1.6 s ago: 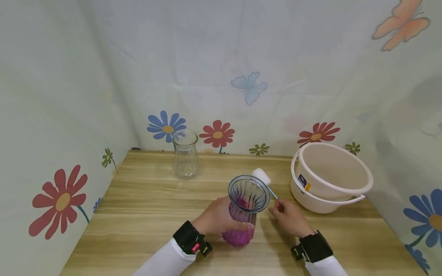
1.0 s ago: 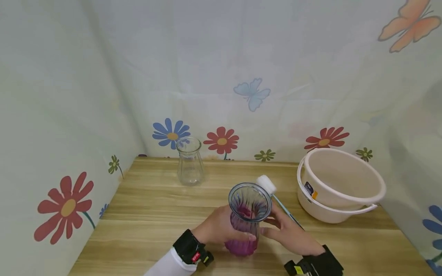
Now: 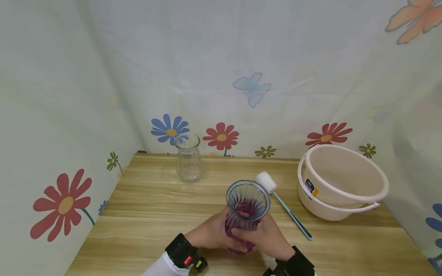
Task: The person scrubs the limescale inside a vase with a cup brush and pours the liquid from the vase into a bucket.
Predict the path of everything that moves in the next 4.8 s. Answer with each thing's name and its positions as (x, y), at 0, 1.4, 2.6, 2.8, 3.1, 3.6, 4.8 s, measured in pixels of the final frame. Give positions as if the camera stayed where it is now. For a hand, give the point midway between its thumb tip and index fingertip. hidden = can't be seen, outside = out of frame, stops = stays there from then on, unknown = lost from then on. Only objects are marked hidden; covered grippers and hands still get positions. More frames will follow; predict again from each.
blue and purple ribbed glass vase: (244, 217) (281, 183) (306, 167) (309, 166) (313, 163) (318, 163) (287, 175)
left hand: (249, 225) (253, 201) (270, 171) (276, 168) (283, 166) (295, 168) (253, 178)
right hand: (240, 213) (288, 167) (316, 157) (320, 157) (324, 158) (330, 156) (295, 165)

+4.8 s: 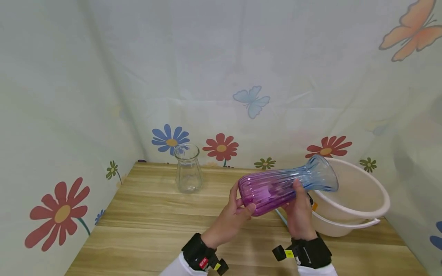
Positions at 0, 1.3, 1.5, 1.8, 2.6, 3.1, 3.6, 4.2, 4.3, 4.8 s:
blue and purple ribbed glass vase: (286, 186) (237, 204) (235, 207) (227, 211) (190, 206) (173, 199) (163, 192) (154, 189) (153, 188) (149, 184)
left hand: (251, 189) (241, 216) (240, 217) (232, 217) (198, 207) (182, 202) (171, 194) (162, 190) (161, 189) (157, 185)
right hand: (293, 177) (236, 204) (233, 204) (230, 206) (212, 211) (194, 208) (185, 203) (177, 198) stops

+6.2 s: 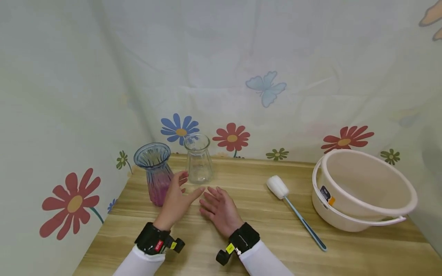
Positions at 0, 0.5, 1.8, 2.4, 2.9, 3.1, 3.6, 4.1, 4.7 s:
clear glass vase: (199, 159) (199, 158) (199, 157) (217, 168) (231, 181) (236, 189) (246, 204) (254, 216) (256, 222)
left hand: (199, 178) (201, 163) (204, 157) (220, 165) (235, 179) (241, 185) (252, 199) (259, 208) (260, 213)
right hand: (216, 186) (224, 184) unknown

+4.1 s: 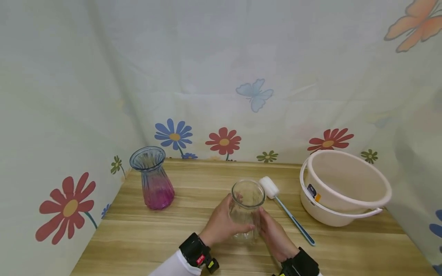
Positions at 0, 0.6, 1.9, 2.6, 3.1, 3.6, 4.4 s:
cup brush with white sponge head and blue handle: (287, 210) (287, 210) (287, 210) (287, 210) (284, 208) (282, 208) (281, 193)
left hand: (251, 206) (252, 211) (251, 214) stops
right hand: (260, 203) (262, 208) (272, 202) (295, 205) (291, 213) (290, 216) (294, 198)

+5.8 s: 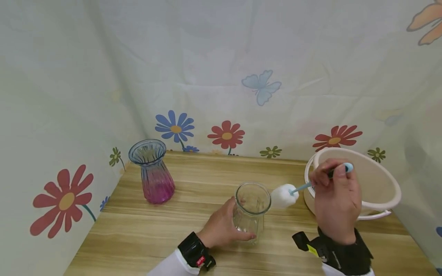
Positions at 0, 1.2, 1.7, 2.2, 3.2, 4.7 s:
cup brush with white sponge head and blue handle: (307, 185) (270, 191) (259, 198) (254, 203) (252, 203) (257, 197)
right hand: (332, 168) (301, 171) (274, 170) (260, 174) (264, 180) (274, 170)

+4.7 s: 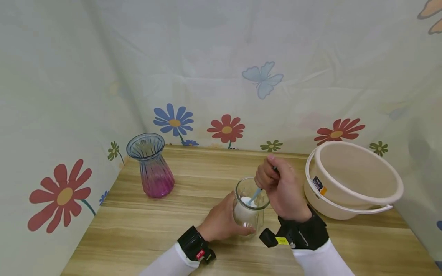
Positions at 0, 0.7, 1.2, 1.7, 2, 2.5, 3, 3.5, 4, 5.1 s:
cup brush with white sponge head and blue handle: (257, 193) (249, 198) (251, 194) (260, 189) (265, 186) (261, 189) (250, 193) (251, 192) (257, 188) (260, 186)
right hand: (275, 165) (255, 172) (262, 171) (282, 165) (292, 163) (284, 167) (260, 171) (262, 169) (276, 165) (283, 164)

